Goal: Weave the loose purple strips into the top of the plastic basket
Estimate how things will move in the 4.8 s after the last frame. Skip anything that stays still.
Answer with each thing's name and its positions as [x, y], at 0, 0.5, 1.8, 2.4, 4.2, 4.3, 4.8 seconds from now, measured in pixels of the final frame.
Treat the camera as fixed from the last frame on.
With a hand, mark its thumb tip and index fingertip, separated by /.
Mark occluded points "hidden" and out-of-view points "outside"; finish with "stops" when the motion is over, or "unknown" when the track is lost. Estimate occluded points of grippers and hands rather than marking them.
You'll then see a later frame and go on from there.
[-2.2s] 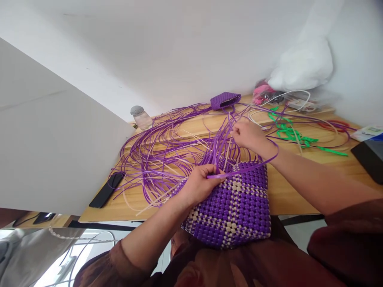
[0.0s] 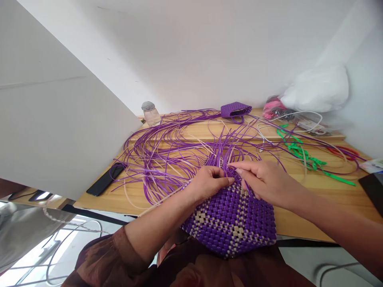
long purple plastic strip: [233, 169] [234, 212] [231, 206] [232, 207] [264, 142] [241, 172] [234, 175]
right hand: [237, 171]/[228, 174] [231, 192]/[216, 180] [237, 179]/[239, 186] [237, 185]/[244, 193] [254, 137]/[249, 152] [243, 171]/[242, 174] [234, 179]/[235, 182]

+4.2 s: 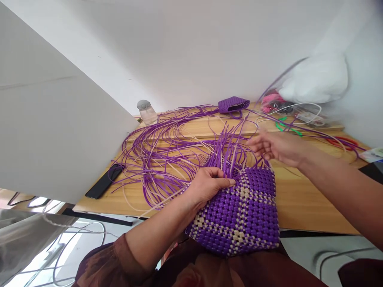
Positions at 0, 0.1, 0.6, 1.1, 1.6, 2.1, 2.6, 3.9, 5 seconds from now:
long purple plastic strip: [263, 136] [242, 167] [234, 170] [225, 167] [228, 160] [226, 171] [261, 187] [257, 220] [255, 170]
left hand: [240, 180]/[224, 182] [240, 180]/[224, 181] [240, 180]/[225, 180] [241, 181]/[223, 181] [238, 180]/[226, 182] [237, 181]/[224, 183] [237, 179]/[232, 176] [225, 174]/[218, 178] [232, 176]/[222, 183]
right hand: [253, 130]/[249, 146] [243, 166]/[243, 169] [235, 175]/[236, 178] [228, 172]/[228, 171] [225, 147]/[236, 167] [225, 160]/[232, 167] [215, 170]/[216, 175] [235, 198]/[239, 207] [236, 140]/[239, 146]

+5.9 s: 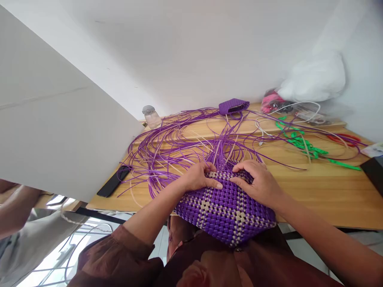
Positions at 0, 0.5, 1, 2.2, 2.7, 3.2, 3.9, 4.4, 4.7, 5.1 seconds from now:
purple and cream woven basket: [226, 206] [229, 217] [229, 218] [227, 226] [227, 227] [229, 227] [230, 230] [228, 228] stops
long purple plastic strip: [263, 155] [263, 155] [263, 155] [232, 182] [237, 223] [225, 224] [225, 224] [219, 223] [228, 224] [228, 217]
left hand: [225, 187]/[217, 173] [231, 193]/[223, 188] [233, 192]/[224, 186] [231, 200]/[224, 196] [233, 198]/[225, 198] [230, 202]/[225, 198] [232, 208]/[224, 202] [225, 201]/[219, 189] [223, 191]/[217, 193] [220, 186]/[215, 197]
right hand: [232, 177]/[235, 174] [233, 185]/[229, 178] [231, 164]/[232, 171] [237, 184]/[232, 185] [230, 204]/[219, 184] [234, 186]/[216, 185] [218, 180]/[221, 183] [237, 200]/[228, 199] [234, 201]/[225, 204] [236, 198]/[229, 203]

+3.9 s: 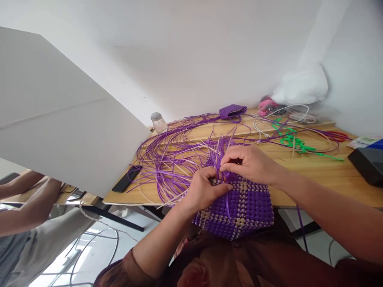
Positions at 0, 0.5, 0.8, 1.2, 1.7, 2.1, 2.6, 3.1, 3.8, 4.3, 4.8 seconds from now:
long purple plastic strip: [227, 203] [223, 203] [230, 203] [230, 198] [228, 199] [221, 200] [221, 204] [262, 186] [236, 170] [242, 168] [229, 178]
left hand: [232, 186]/[226, 184] [227, 182]/[221, 175] [225, 174]/[220, 178] [222, 170]/[218, 182] [223, 170]/[220, 178] [223, 172]/[214, 182] [225, 174]/[219, 182] [227, 174]/[221, 183] [229, 177]/[223, 183] stops
right hand: [220, 165]/[223, 168] [236, 181]/[229, 181] [234, 181]/[227, 185] [236, 179]/[231, 184] [237, 179]/[228, 180] [239, 177]/[230, 179] [227, 195]/[222, 197] [226, 170]/[229, 173] [237, 168]/[238, 171] [245, 169]/[244, 173] [232, 177]/[232, 181]

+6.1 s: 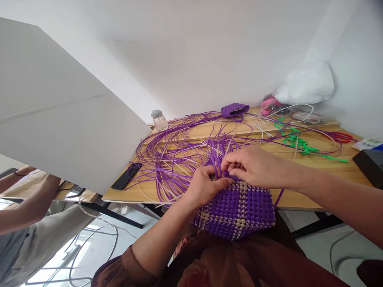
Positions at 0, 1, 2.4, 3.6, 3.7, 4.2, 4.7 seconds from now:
long purple plastic strip: [223, 169] [221, 164] [180, 192] [219, 149] [248, 175] [242, 182] [245, 164]
left hand: [236, 180]/[229, 180] [234, 177]/[228, 182] [233, 177]/[227, 181] [232, 179]/[231, 173] [231, 179]/[230, 173] [223, 176]/[223, 170] [232, 174]/[228, 168]
right hand: [234, 169]/[226, 173] [221, 167]/[232, 175] [216, 94]/[203, 108] [217, 171]/[221, 175] [216, 173]/[220, 177] [211, 171]/[215, 175] [214, 166]/[218, 171]

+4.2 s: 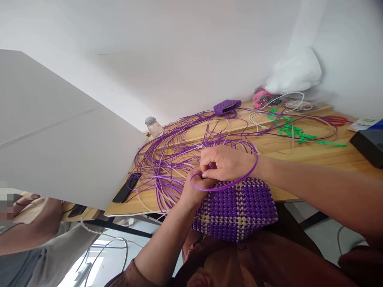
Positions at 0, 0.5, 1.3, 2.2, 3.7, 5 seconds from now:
long purple plastic strip: [238, 181] [238, 163] [233, 162] [239, 189] [238, 164] [223, 158]
left hand: [219, 177]/[219, 171] [227, 175]/[223, 168] [227, 176]/[223, 177] [229, 177]/[227, 178] [229, 175]/[224, 181] [229, 176]/[222, 178]
right hand: [206, 174]/[210, 177] [207, 169]/[212, 173] [220, 165]/[224, 169] [239, 191]/[240, 192] [225, 131]/[232, 135] [233, 160]/[223, 159]

